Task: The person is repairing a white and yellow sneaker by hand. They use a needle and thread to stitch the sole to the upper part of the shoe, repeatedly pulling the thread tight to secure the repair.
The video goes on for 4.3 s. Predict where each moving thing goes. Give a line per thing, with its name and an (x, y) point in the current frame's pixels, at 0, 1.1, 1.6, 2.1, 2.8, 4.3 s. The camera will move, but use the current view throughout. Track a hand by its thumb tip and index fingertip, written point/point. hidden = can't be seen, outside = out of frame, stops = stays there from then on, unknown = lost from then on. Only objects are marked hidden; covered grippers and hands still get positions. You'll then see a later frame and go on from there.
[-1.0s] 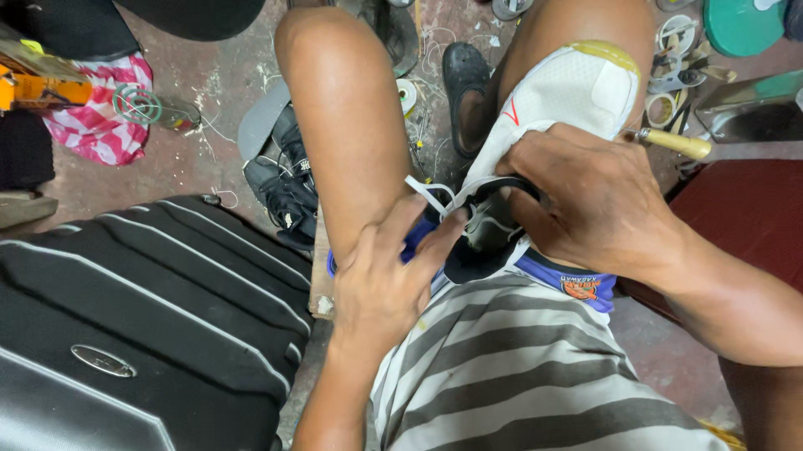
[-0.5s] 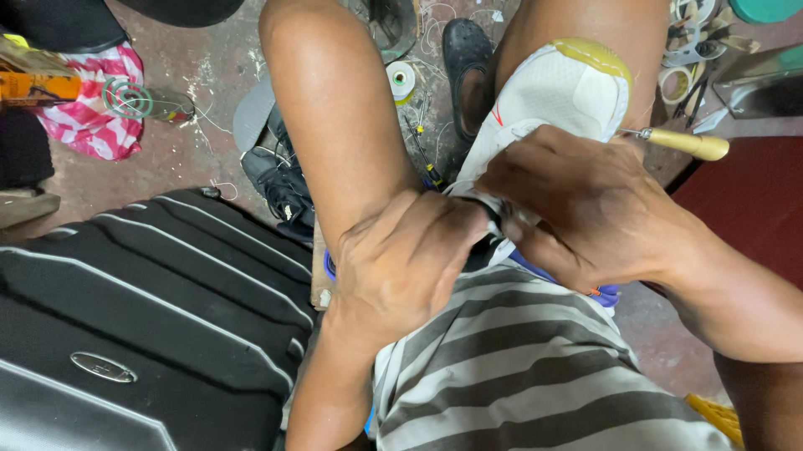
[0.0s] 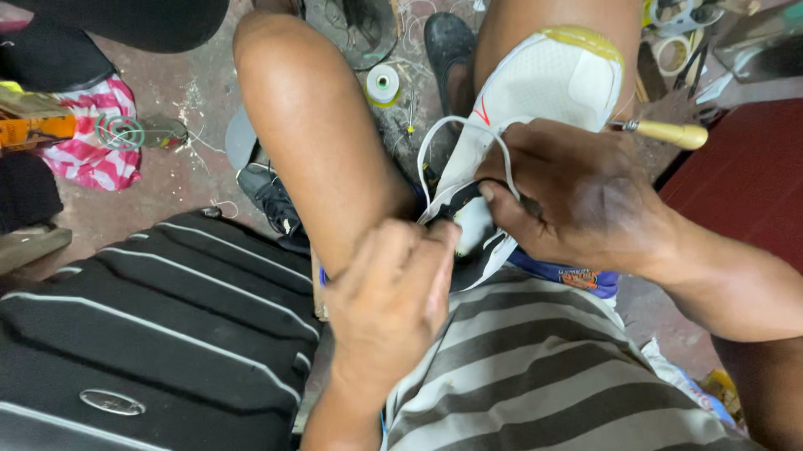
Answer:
white and yellow sneaker: (524, 135) (489, 149) (450, 191) (405, 206) (432, 178) (469, 198)
wooden-handled stitching awl: (665, 133) (620, 157) (599, 158) (535, 179) (594, 153) hidden
white stitching thread: hidden (600, 120) (552, 130) (523, 137) (563, 142) (596, 116)
left hand: (440, 236)/(446, 223) (440, 238)/(446, 244) (457, 246)/(451, 226) (425, 261)/(423, 238) (399, 253)/(402, 228) (439, 281)/(439, 266)
right hand: (495, 191)/(494, 179) (452, 243)/(464, 217) (451, 287)/(443, 265) (594, 171)/(617, 107) (600, 161)/(596, 146) (620, 153)/(604, 147)

